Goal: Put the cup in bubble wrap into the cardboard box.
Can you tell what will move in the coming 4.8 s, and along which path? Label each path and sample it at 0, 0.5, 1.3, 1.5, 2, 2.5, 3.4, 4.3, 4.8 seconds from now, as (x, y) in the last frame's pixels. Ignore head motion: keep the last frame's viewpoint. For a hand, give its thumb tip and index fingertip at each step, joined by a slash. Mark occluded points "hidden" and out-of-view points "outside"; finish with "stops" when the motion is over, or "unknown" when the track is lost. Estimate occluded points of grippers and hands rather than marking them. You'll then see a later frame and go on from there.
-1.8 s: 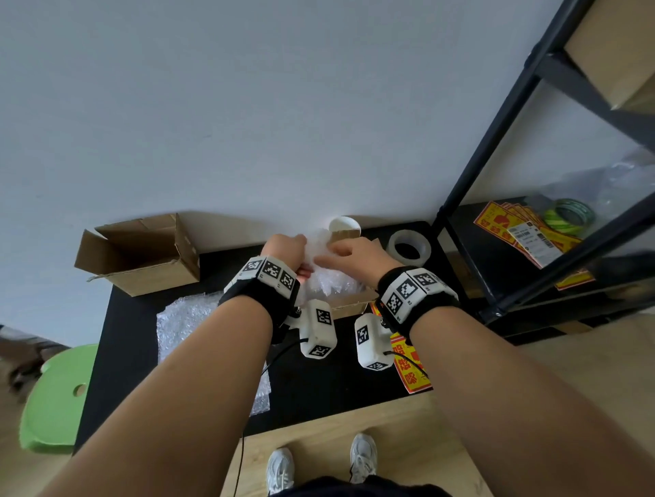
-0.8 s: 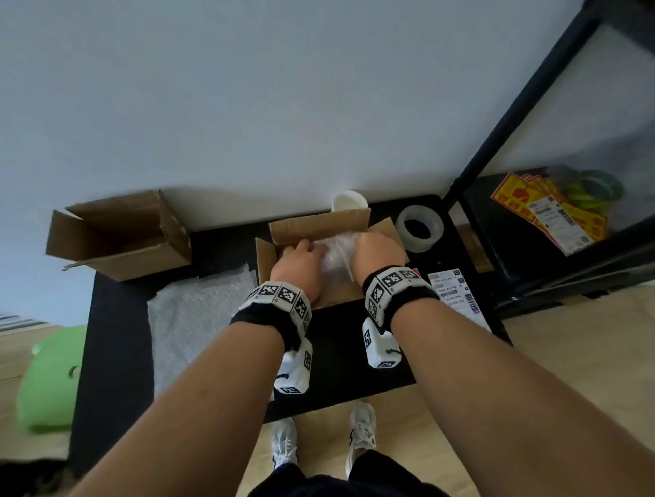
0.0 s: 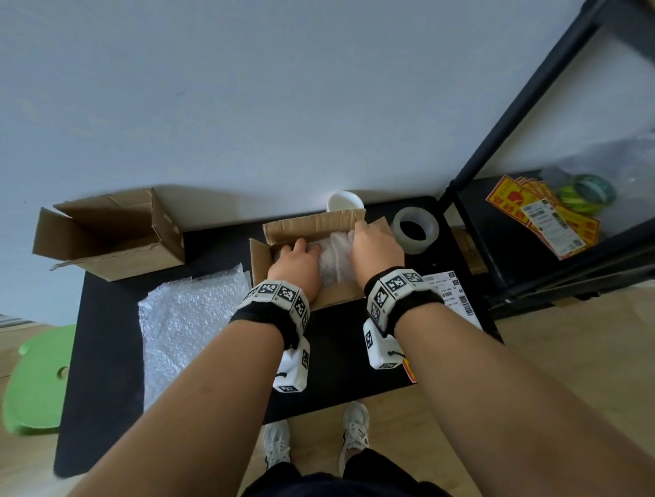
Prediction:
small cardboard box: (325, 261) (325, 261) (325, 261) (325, 261) (325, 261) (327, 269) (325, 274) (329, 265) (331, 274)
left hand: (316, 274)/(317, 247) (311, 271)/(315, 247) (309, 274)/(316, 245) (309, 277)/(316, 243) (306, 279)/(314, 245) (272, 273)/(265, 242) (304, 286)/(292, 270) (298, 262)/(286, 214) (296, 262)/(300, 242)
right hand: (356, 239)/(359, 234) (348, 243)/(349, 239) (350, 254)/(345, 235) (354, 246)/(351, 246) (355, 255)/(349, 242) (375, 245)/(382, 228) (338, 300)/(358, 255) (363, 263)/(368, 229) (363, 260)/(360, 237)

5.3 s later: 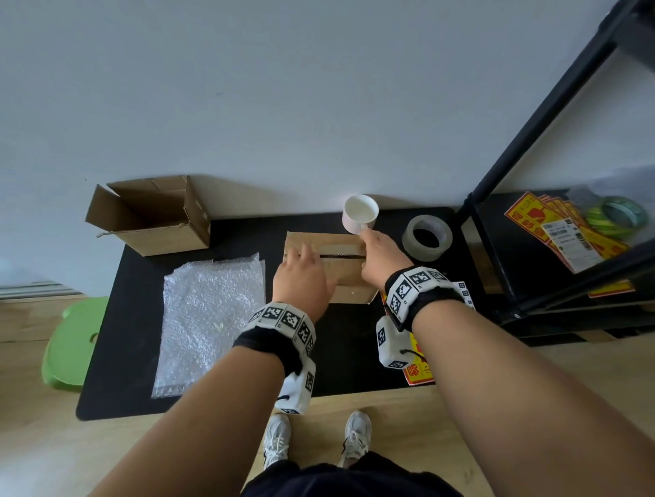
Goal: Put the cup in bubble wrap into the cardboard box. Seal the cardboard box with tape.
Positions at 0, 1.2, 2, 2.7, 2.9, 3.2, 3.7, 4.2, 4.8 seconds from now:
small cardboard box: (330, 266) (338, 257) (326, 233) stops
clear tape roll: (427, 237) (427, 237) (431, 235) (427, 202) (416, 200) (399, 211) (382, 225) (391, 230) (411, 251)
left hand: (334, 274)/(314, 253) (329, 228)/(330, 215) (388, 232)/(384, 225) (399, 194)/(398, 177) (396, 185)/(391, 167) (379, 190)/(382, 185) (357, 197)/(362, 201) (365, 191)/(367, 199) (371, 198)/(371, 205)
right hand: (371, 263)/(362, 243) (387, 256)/(391, 235) (428, 255)/(423, 249) (436, 205)/(426, 205) (431, 206)/(433, 209) (411, 217)/(409, 224) (392, 227)/(388, 229) (395, 220)/(401, 227) (407, 227)/(419, 236)

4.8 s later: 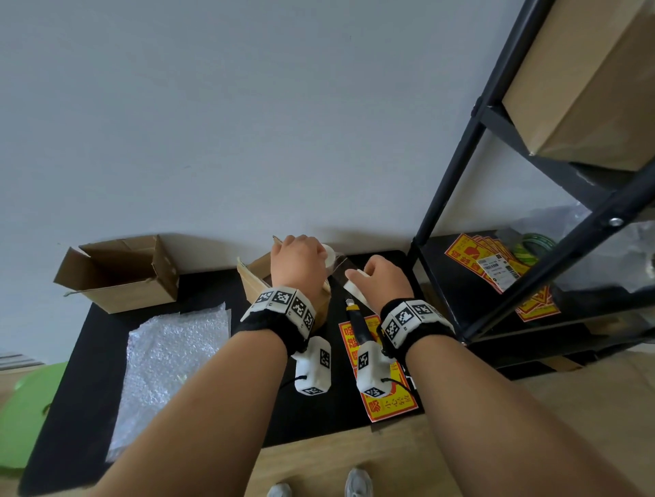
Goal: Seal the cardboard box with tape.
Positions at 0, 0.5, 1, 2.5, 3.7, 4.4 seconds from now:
small cardboard box: (278, 285) (278, 285) (291, 290) (266, 301) (261, 295) (261, 295)
clear tape roll: (357, 289) (353, 284) (318, 262) (281, 288) (264, 275) (267, 277)
left hand: (317, 245)/(319, 251) (302, 243)/(297, 230) (255, 277)/(264, 266) (250, 283)/(256, 268) (235, 256)/(232, 263) (231, 261)/(232, 265)
right hand: (350, 268)/(363, 276) (349, 257)/(345, 264) (319, 242)/(321, 254) (273, 254)/(274, 262) (268, 255)/(284, 260) (261, 255)/(275, 264)

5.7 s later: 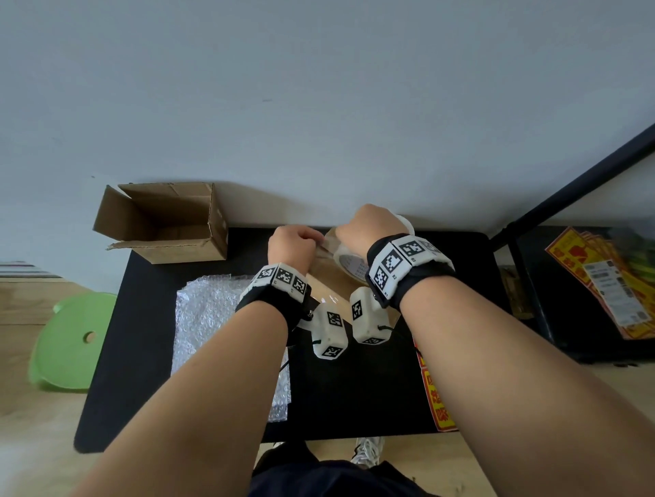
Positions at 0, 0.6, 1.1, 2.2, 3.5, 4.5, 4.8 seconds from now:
small cardboard box: (333, 284) (347, 293) (358, 288) (370, 292) (368, 288) (353, 286) (349, 287)
clear tape roll: (349, 258) (378, 272) (415, 305) (463, 354) (440, 336) (439, 287) (427, 283)
left hand: (306, 244)/(326, 238) (309, 267)/(326, 236) (309, 275)/(324, 236) (329, 276)/(330, 241) (377, 298)/(371, 264) (383, 267)/(376, 243) (377, 269)/(368, 246)
right hand: (350, 229)/(355, 235) (354, 228)/(370, 253) (379, 269)/(391, 261) (412, 302)/(433, 313) (412, 300)/(426, 317) (420, 274)/(419, 278) (404, 275)/(407, 279)

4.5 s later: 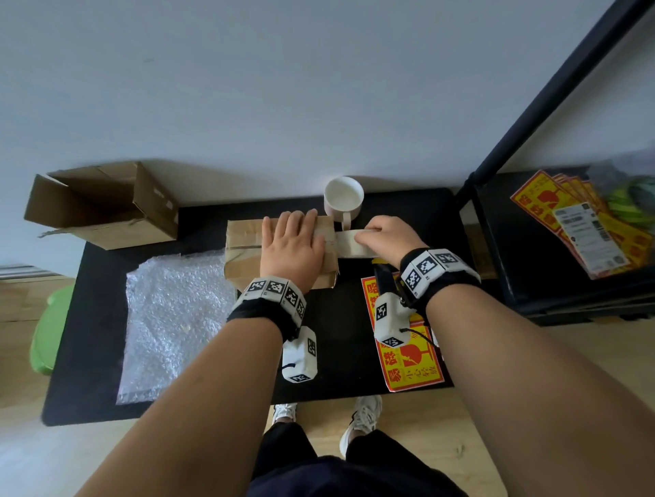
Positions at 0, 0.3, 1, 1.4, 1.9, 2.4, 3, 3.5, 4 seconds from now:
small cardboard box: (280, 252) (276, 254) (262, 260) stops
clear tape roll: (356, 244) (349, 242) (340, 241) (347, 245) stops
yellow and black utility knife: (384, 279) (384, 279) (384, 279) (384, 279) (385, 258) (367, 247) (336, 258) (357, 260) (392, 263)
left hand: (317, 231)/(312, 207) (311, 234)/(303, 211) (317, 234)/(287, 218) (320, 236)/(290, 225) (313, 237)/(292, 230) (297, 227)/(281, 211) (296, 237)/(278, 213) stops
right hand: (358, 235)/(361, 239) (345, 238)/(351, 242) (336, 227)/(342, 216) (387, 251)/(392, 245) (374, 264)/(390, 259) (356, 232)/(350, 230) (338, 262)/(348, 231) (353, 251)/(353, 249) (387, 272)/(402, 259)

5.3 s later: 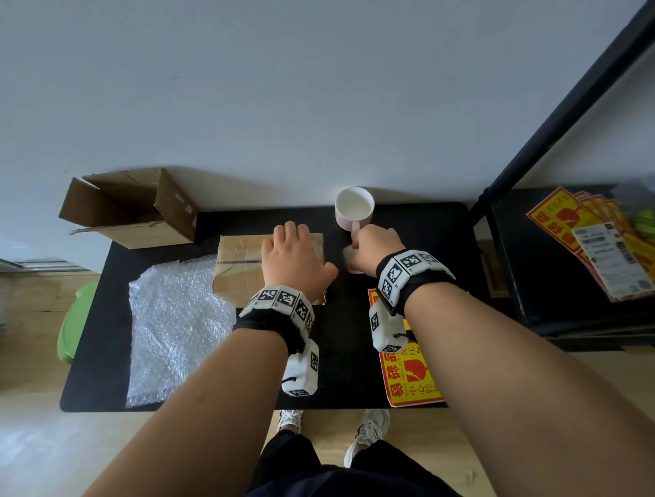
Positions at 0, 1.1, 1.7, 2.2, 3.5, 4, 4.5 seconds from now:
clear tape roll: (353, 258) (375, 258) (366, 261) (367, 250) (377, 268) (377, 276) (385, 301)
left hand: (328, 262)/(305, 239) (323, 240)/(315, 237) (315, 287)/(296, 221) (338, 234)/(338, 215) (345, 225)/(350, 226) (346, 235)/(349, 239) (351, 252)/(351, 253)
right hand: (350, 248)/(357, 251) (369, 257)/(375, 254) (375, 245)/(374, 255) (383, 238)/(373, 237) (374, 249)/(366, 238) (373, 251)/(379, 256) (373, 253)/(392, 274)

